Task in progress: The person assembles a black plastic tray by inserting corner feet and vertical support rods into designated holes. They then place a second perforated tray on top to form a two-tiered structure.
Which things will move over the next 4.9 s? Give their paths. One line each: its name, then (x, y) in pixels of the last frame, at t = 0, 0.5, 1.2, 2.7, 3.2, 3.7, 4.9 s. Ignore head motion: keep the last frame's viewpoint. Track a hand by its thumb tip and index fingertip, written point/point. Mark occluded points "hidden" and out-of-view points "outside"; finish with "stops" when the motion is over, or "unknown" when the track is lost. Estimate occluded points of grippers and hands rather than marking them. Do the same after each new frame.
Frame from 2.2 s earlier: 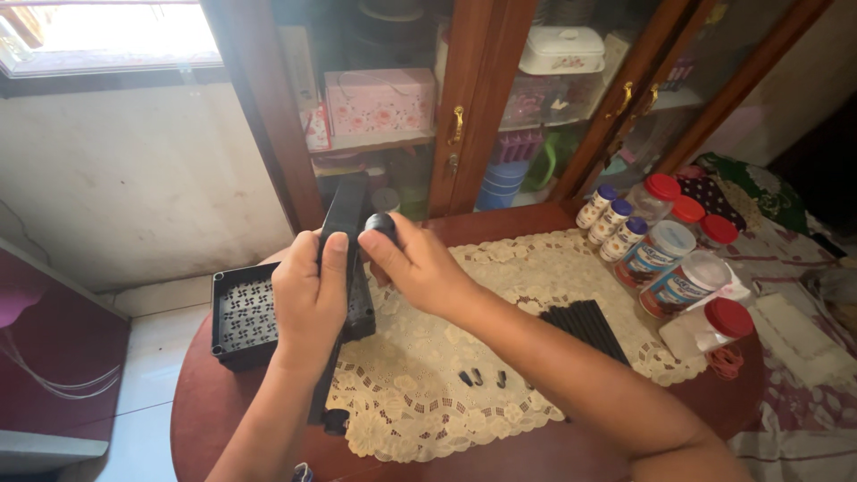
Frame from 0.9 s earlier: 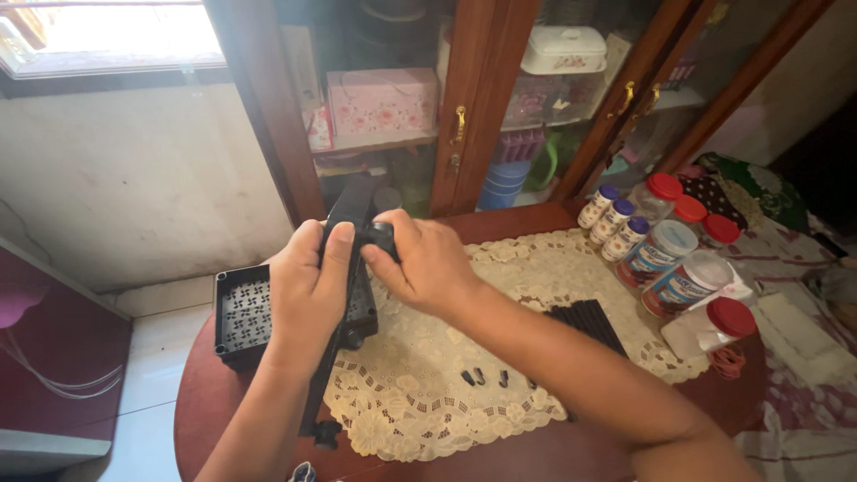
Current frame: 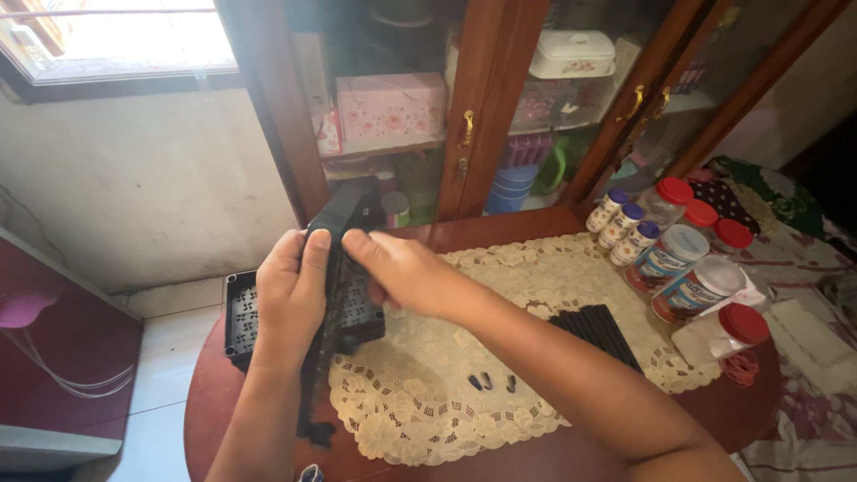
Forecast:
black perforated plastic tray: (332, 295) (343, 322) (337, 256) (387, 283) (427, 305) (431, 322) (407, 270)
black caster wheel: (362, 250) (362, 242) (373, 237) (324, 214) (339, 315) (355, 402) (368, 358)
left hand: (321, 235)/(330, 247) (327, 227)/(336, 253) (335, 238)/(336, 232) (275, 215)/(316, 199) (323, 224)/(356, 264) (348, 252)/(376, 257) (310, 234)/(342, 230)
right hand: (356, 236)/(357, 267) (346, 269)/(363, 220) (369, 200)/(367, 261) (460, 204)/(429, 213) (478, 206)/(457, 241) (426, 229)/(432, 249) (525, 344)/(537, 346)

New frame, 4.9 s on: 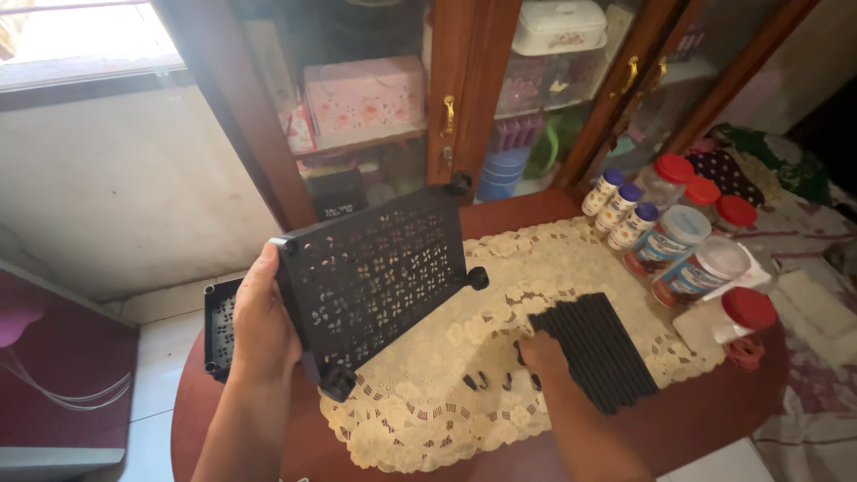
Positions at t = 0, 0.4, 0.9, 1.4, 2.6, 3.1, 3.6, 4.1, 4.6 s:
black perforated plastic tray: (378, 284) (378, 270) (383, 268) (382, 266) (368, 283) (345, 287) (336, 254) (345, 281) (337, 248)
black caster wheel: (337, 384) (342, 374) (350, 371) (357, 367) (364, 387) (359, 395) (346, 388) (349, 400) (342, 389)
black caster wheel: (522, 352) (519, 341) (522, 344) (538, 276) (297, 294) (286, 310) (308, 311) (295, 316) (325, 327)
left hand: (265, 252)/(302, 244) (265, 247)/(305, 236) (272, 242)/(314, 230) (279, 240)/(316, 225) (286, 247)/(311, 243) (295, 249)/(322, 262) (306, 261)/(325, 250) (279, 250)/(313, 263) (315, 258)/(323, 249)
right hand: (520, 339)/(533, 339) (517, 342)/(532, 344) (518, 343)/(530, 343) (543, 263)/(535, 265) (322, 274)/(332, 234) (328, 274)/(338, 237) (335, 267)/(355, 236) (326, 297)/(346, 224) (346, 276)/(367, 247)

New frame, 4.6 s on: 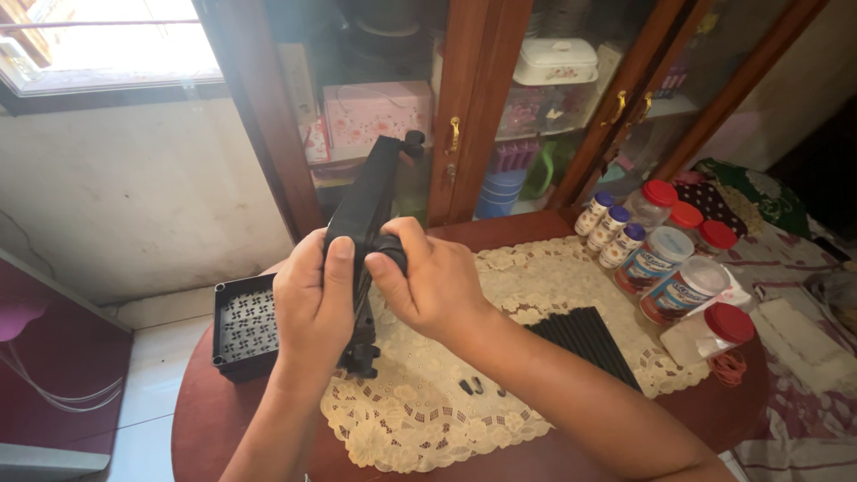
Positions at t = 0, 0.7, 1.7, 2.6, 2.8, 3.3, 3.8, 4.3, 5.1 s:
black perforated plastic tray: (362, 234) (352, 235) (356, 286) (321, 227) (341, 229) (354, 302) (338, 283) (322, 241) (330, 300)
black caster wheel: (362, 359) (345, 361) (347, 376) hidden hidden (341, 377) (339, 368) (323, 361) (323, 377)
black caster wheel: (387, 253) (378, 270) (376, 249) (374, 263) (372, 257) (351, 243) (351, 246) (342, 265) (317, 249)
left hand: (344, 241)/(348, 236) (347, 255)/(345, 252) (337, 238)/(337, 268) (350, 259)/(333, 265) (342, 248)/(324, 259) (305, 238)/(331, 243) (306, 241)/(320, 263) (304, 252)/(308, 257) (277, 243)/(301, 258)
right hand: (369, 258)/(387, 236) (383, 241)/(365, 274) (359, 275)/(385, 225) (369, 229)/(382, 281) (369, 225)/(381, 283) (348, 271)/(371, 224) (338, 246)/(358, 245) (350, 227)/(342, 283) (315, 275)/(338, 230)

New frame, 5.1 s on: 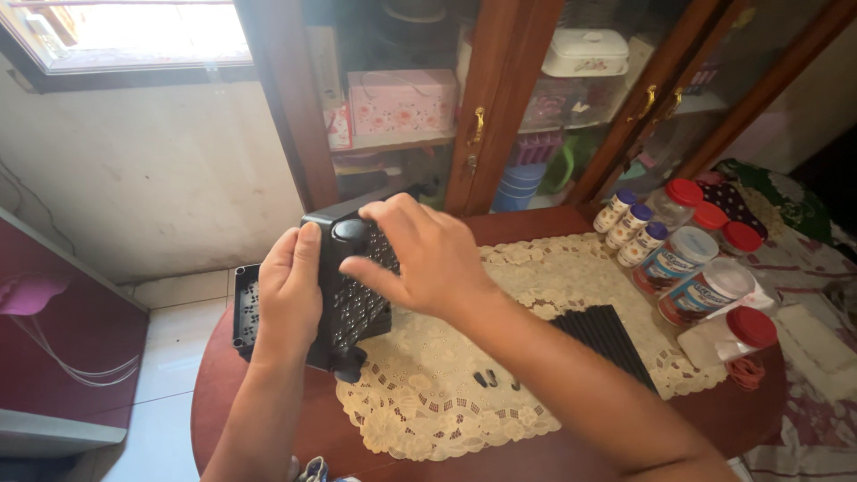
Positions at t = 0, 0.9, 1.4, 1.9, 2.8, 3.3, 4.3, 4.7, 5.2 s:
black perforated plastic tray: (356, 288) (331, 212) (340, 246) (372, 282) (409, 248) (426, 259) (427, 261) (436, 279) (468, 299)
black caster wheel: (348, 364) (330, 362) (319, 361) (308, 396) hidden hidden hidden hidden hidden
black caster wheel: (351, 236) (365, 238) (353, 244) (327, 257) (301, 293) (310, 330) hidden hidden hidden
left hand: (306, 228)/(329, 243) (329, 234)/(316, 247) (299, 233)/(313, 238) (268, 238)/(301, 238) (232, 238)/(293, 234) (237, 230)/(276, 224) (299, 237)/(334, 241) (329, 261)/(350, 262) (400, 308)/(392, 291)
right hand: (348, 262)/(372, 217) (373, 204)/(373, 265) (400, 214)/(383, 280) (489, 223)/(469, 232) (527, 223)/(508, 222) (572, 225)/(547, 218) (556, 260)/(552, 230) (541, 275)/(538, 256) (543, 305)/(542, 294)

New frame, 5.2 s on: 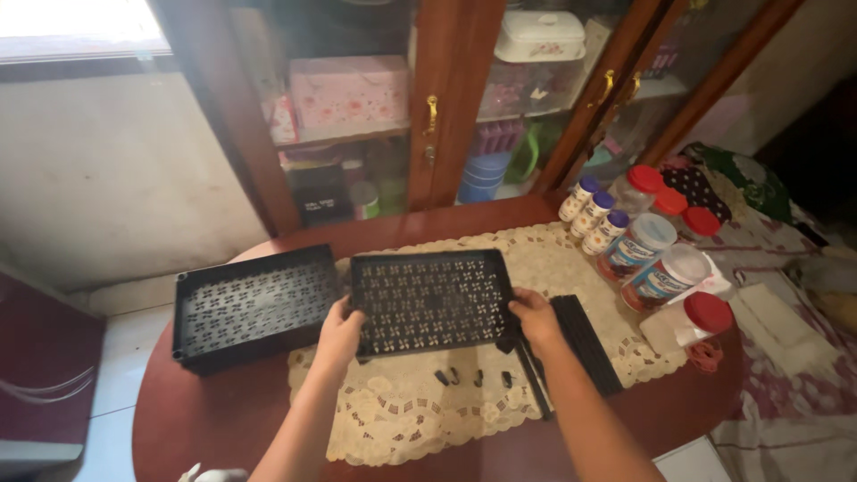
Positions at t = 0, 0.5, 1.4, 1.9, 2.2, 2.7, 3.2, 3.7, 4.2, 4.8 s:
black support rod: (530, 375) (530, 375) (530, 375) (530, 375) (524, 360) (543, 361) (434, 328) (381, 341) (374, 333) hidden
left hand: (359, 313)/(352, 295) (367, 334)/(361, 302) (370, 332)/(359, 310) (386, 368)/(372, 351) (383, 426)/(375, 412) (387, 438)/(383, 423) (372, 406)/(351, 369) (373, 368)/(363, 337) (372, 335)/(379, 342) (378, 341)/(379, 338)
right hand: (510, 303)/(510, 292) (498, 309)/(496, 295) (502, 308)/(505, 299) (531, 386)/(543, 382) (532, 399)/(544, 392) (566, 376)/(574, 376) (465, 340)/(463, 323) (398, 326)/(396, 318) (393, 325)/(391, 321) (388, 333)/(387, 331)

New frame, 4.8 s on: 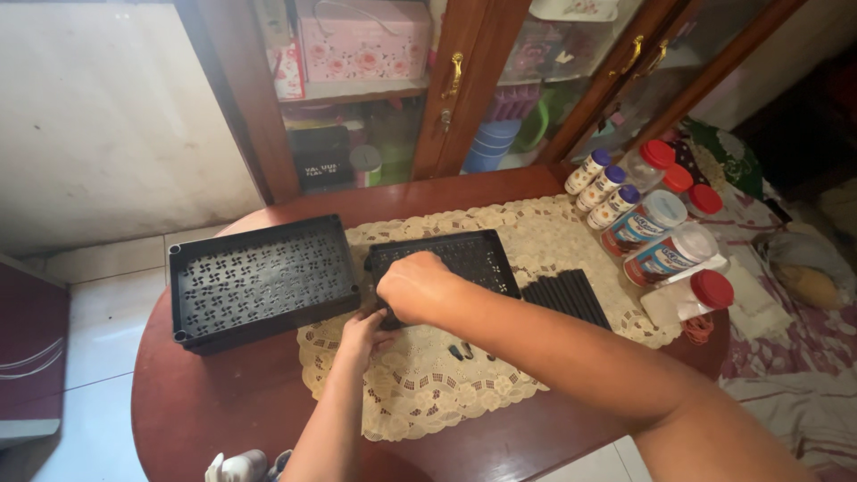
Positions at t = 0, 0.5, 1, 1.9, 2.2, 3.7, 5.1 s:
black support rod: hidden hidden hidden hidden hidden (391, 300) (401, 284)
left hand: (381, 310)/(379, 307) (380, 309)/(378, 303) (380, 307)/(378, 303) (380, 301)/(386, 306) (380, 301)/(387, 307) (381, 297)/(388, 309) (378, 292)/(383, 302)
right hand: (406, 306)/(404, 304) (402, 301)/(402, 299) (400, 299)/(401, 290) (400, 300)/(400, 298) (395, 297)/(395, 291) (397, 259)/(393, 286) (380, 275)/(389, 277)

